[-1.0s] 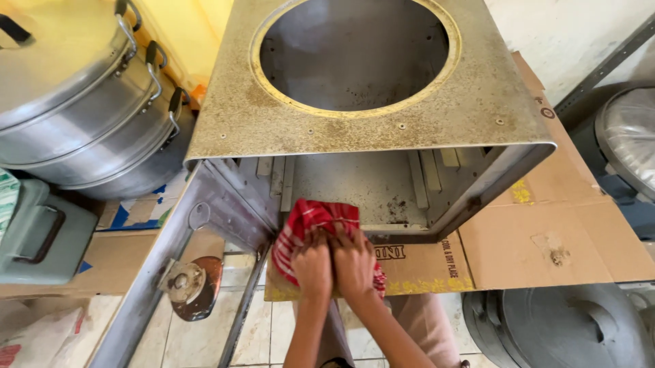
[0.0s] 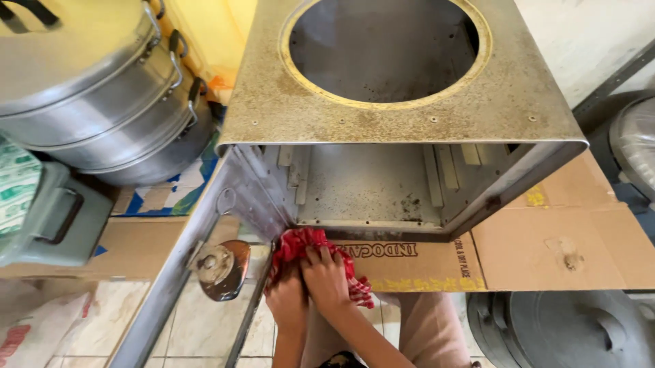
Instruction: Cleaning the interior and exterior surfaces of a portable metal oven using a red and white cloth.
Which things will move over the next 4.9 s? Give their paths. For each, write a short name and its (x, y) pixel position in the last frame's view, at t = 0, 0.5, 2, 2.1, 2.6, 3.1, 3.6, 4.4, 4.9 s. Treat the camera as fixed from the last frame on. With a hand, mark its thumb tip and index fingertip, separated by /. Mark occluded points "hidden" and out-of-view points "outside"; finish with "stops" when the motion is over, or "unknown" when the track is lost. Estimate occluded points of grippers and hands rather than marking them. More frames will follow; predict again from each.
red and white checked cloth: (312, 261) (290, 285) outside outside (176, 361) (200, 349) (229, 332) (217, 349) (211, 341)
left hand: (298, 274)/(297, 266) (245, 330)/(239, 304) outside outside outside outside outside outside outside
right hand: (316, 271)/(312, 259) (312, 300)/(309, 290) outside outside outside/(169, 346) (179, 363)/(192, 330) (222, 315)/(230, 290) (201, 352)/(208, 326) (192, 342)/(201, 317)

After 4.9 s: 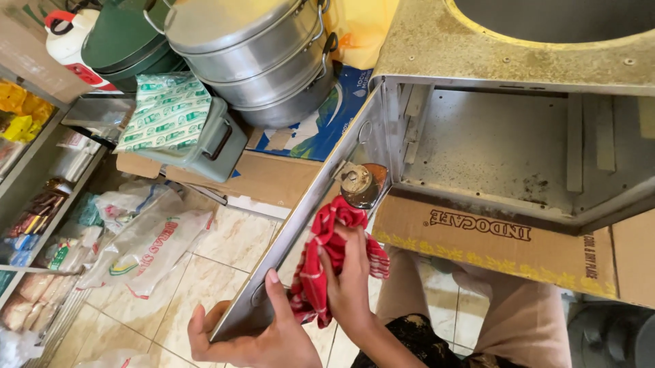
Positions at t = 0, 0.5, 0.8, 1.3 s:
right hand: (317, 251)/(329, 232) (306, 254)/(319, 233) (334, 245)/(345, 227) (307, 263)/(321, 244)

